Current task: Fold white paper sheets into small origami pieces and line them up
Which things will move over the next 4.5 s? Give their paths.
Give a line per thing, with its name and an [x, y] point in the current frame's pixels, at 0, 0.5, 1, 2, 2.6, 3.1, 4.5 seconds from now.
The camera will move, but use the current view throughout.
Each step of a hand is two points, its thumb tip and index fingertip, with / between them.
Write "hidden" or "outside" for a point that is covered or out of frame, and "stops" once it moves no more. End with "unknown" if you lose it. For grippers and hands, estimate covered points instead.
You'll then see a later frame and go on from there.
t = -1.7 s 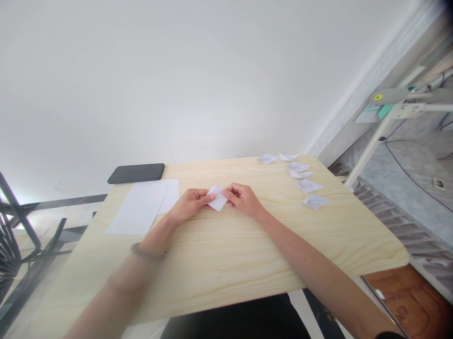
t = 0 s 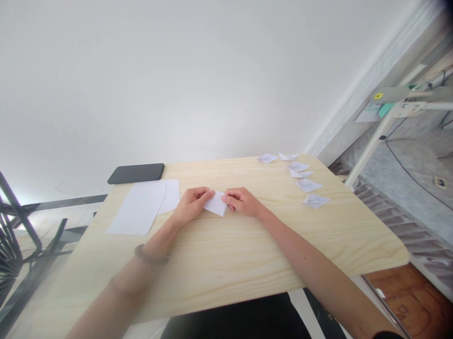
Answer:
folded white paper boat: [217, 203] [216, 208] [216, 193] [217, 187] [217, 195] stops
left hand: [215, 192]/[214, 202] [217, 194]/[217, 198] [220, 198]/[217, 187] [214, 194]/[215, 191] [209, 197]/[212, 197] [211, 195]/[212, 199] [213, 195]/[208, 201]
right hand: [224, 199]/[232, 208] [223, 201]/[232, 210] [226, 192]/[229, 199] [224, 194]/[225, 195] [226, 197]/[220, 195] [224, 195]/[224, 197] [223, 193]/[226, 198]

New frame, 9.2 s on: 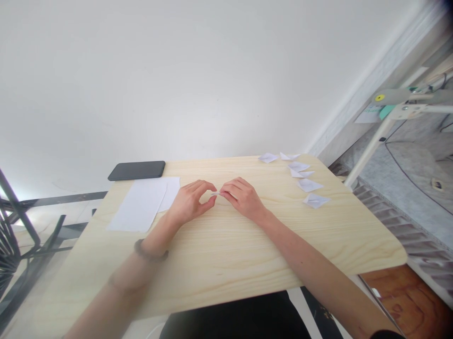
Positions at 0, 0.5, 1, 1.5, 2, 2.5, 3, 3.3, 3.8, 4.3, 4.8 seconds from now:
left hand: [213, 197]/[216, 193] [214, 197]/[217, 194] [213, 196]/[216, 195] [214, 196]/[216, 194] [214, 195]/[216, 192] [213, 195]/[216, 190] [210, 188]/[214, 189] [218, 199]/[219, 197] [217, 200]/[217, 198] [215, 195]/[217, 198] [212, 192]/[220, 195]

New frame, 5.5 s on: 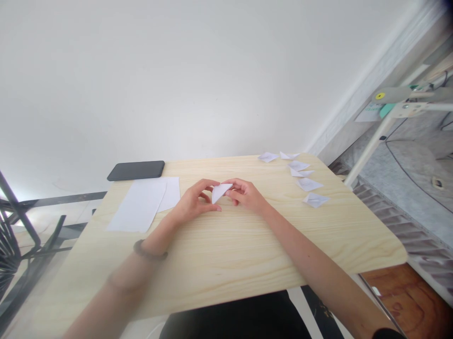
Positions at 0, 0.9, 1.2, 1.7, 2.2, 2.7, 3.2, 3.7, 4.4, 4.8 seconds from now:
left hand: [220, 209]/[221, 186] [213, 187]/[217, 193] [217, 188]/[221, 187] [216, 188]/[219, 189] [213, 187]/[218, 186] [216, 191]/[216, 184] [213, 187]/[214, 188] [220, 196]/[219, 196] [222, 199]/[219, 196] [219, 192]/[219, 193]
right hand: [227, 194]/[222, 186] [223, 196]/[223, 199] [223, 196]/[221, 193] [227, 193]/[223, 190] [228, 193]/[222, 192] [224, 192]/[223, 190] [223, 190]/[223, 191] [223, 190]/[222, 190] [224, 190]/[225, 193] [223, 194]/[223, 194]

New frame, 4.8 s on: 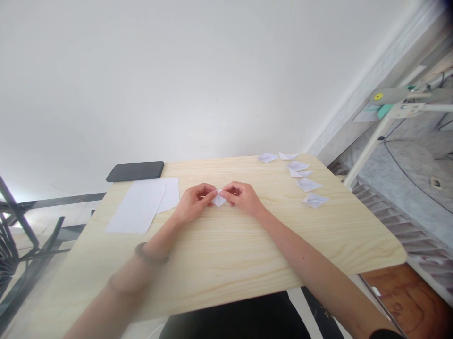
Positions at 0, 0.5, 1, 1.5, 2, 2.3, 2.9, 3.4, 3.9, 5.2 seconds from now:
right hand: [222, 195]/[222, 195] [220, 200]/[222, 200] [220, 201]/[221, 205] [220, 203]/[222, 207] [219, 205]/[221, 209] [219, 205]/[221, 210] [219, 204]/[221, 209] [223, 193]/[224, 201] [223, 191]/[226, 200] [223, 194]/[223, 196]

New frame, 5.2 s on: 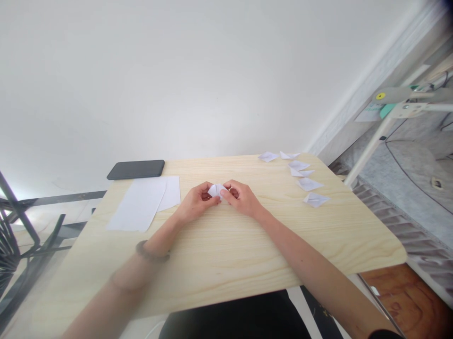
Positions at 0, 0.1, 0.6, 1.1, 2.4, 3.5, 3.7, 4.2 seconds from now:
left hand: [221, 199]/[220, 195] [222, 198]/[220, 195] [219, 193]/[220, 194] [215, 187]/[217, 187] [214, 196]/[216, 191] [216, 195]/[216, 194] [216, 195]/[212, 194] [215, 192]/[211, 189]

